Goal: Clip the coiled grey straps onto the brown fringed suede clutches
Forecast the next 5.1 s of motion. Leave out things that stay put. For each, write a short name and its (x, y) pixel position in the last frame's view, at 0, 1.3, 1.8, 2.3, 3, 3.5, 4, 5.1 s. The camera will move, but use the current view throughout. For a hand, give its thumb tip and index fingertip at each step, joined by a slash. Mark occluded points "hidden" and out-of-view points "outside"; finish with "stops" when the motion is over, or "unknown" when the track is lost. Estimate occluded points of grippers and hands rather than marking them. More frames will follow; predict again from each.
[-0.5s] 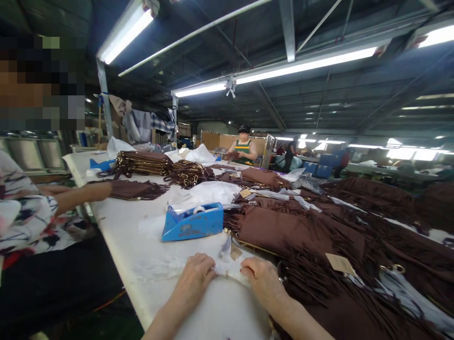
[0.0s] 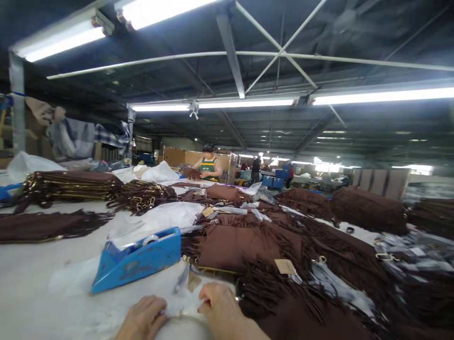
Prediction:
brown fringed suede clutch: (305, 314) (305, 314) (305, 314) (305, 314) (305, 314) (305, 314) (305, 314) (302, 326)
right hand: (206, 308)/(200, 299) (182, 309)/(177, 299) (216, 295)/(211, 289) outside outside outside outside outside

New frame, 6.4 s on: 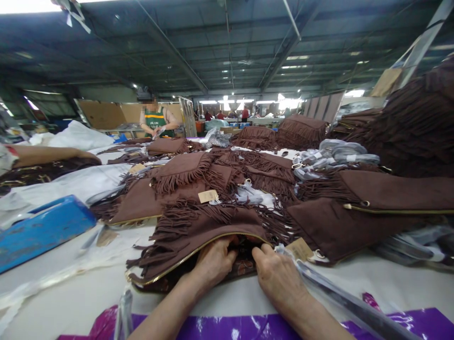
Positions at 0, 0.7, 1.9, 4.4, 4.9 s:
brown fringed suede clutch: (202, 240) (204, 240) (201, 242) hidden (224, 241)
coiled grey strap with gold clasps: hidden hidden hidden (321, 200) (176, 251)
left hand: (233, 252)/(239, 247) (232, 250)/(238, 249) (234, 248)/(239, 255) (344, 216)/(327, 211) (193, 267)/(206, 246)
right hand: (264, 257)/(256, 262) (265, 256)/(257, 262) (259, 256)/(248, 256) unknown

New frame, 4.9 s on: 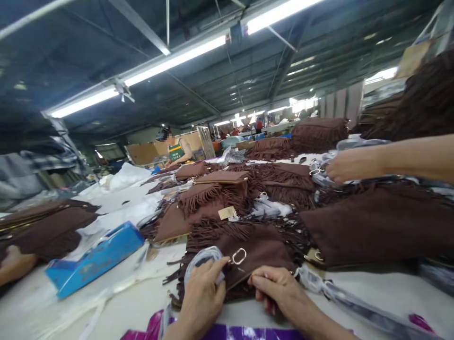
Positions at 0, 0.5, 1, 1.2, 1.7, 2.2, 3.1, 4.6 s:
brown fringed suede clutch: (245, 253) (241, 253) (243, 250) (243, 249) (237, 250) (237, 250) (237, 250) (230, 258)
coiled grey strap with gold clasps: (204, 263) (209, 266) (212, 273) (212, 275) (212, 274) (214, 273) (215, 279) (229, 256)
left hand: (219, 278)/(229, 259) (230, 278)/(233, 268) (244, 268)/(247, 278) (244, 269)/(247, 275) (245, 255)/(246, 263) (251, 265)/(257, 273) (256, 271)/(261, 282) (212, 297)/(215, 256)
right hand: (252, 276)/(251, 287) (250, 275)/(251, 290) (248, 279)/(253, 299) (248, 279)/(253, 298) (264, 270)/(259, 278) (263, 259)/(260, 261) (259, 265)/(262, 276) (242, 279)/(233, 275)

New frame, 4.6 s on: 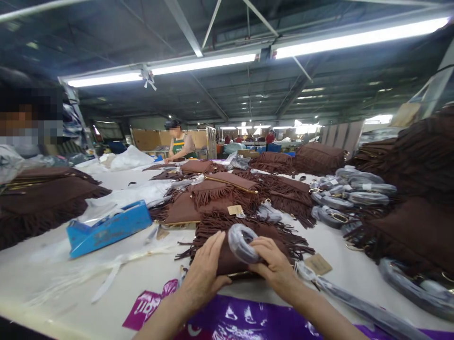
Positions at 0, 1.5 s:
left hand: (222, 276)/(230, 242) (186, 260)/(192, 259)
right hand: (253, 262)/(246, 258) (240, 288)/(230, 286)

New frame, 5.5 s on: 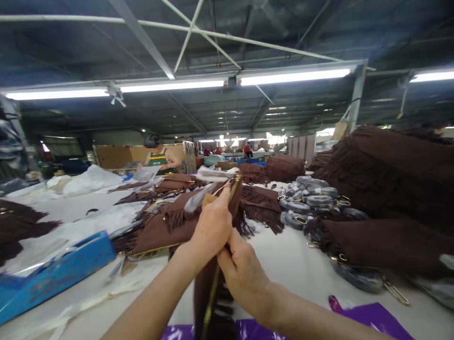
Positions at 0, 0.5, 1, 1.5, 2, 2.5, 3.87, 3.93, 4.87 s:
brown fringed suede clutch: (216, 264) (213, 282) (213, 281) (220, 279) (225, 265) stops
left hand: (224, 209)/(231, 181) (224, 334)/(248, 302) (276, 322)/(266, 330) (259, 328)/(261, 320) (144, 319)/(149, 319) (87, 302)/(93, 302) (154, 298)/(153, 264) (178, 301)/(181, 269) (266, 245)/(267, 254)
right hand: (219, 242)/(211, 238) (296, 319)/(276, 303) (273, 313)/(256, 298) (273, 300)/(261, 298) unknown

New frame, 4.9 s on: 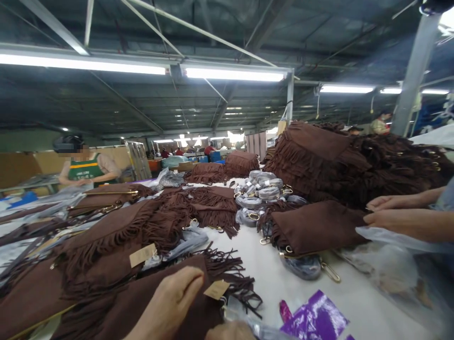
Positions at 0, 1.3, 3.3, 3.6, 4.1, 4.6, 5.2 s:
brown fringed suede clutch: (160, 302) (159, 311) (160, 302) (152, 307) (151, 310) (148, 311) (153, 308)
left hand: (206, 268)/(210, 278) outside/(189, 333) (189, 303)/(196, 280) (182, 303)/(195, 280) (185, 301)/(192, 284) (192, 301)/(199, 285) (189, 292)/(198, 275)
right hand: (324, 213)/(329, 229) (216, 299)/(200, 294) (208, 297)/(207, 299) (209, 298)/(207, 307) (212, 297)/(209, 310) (213, 299)/(206, 308) (214, 297)/(205, 305)

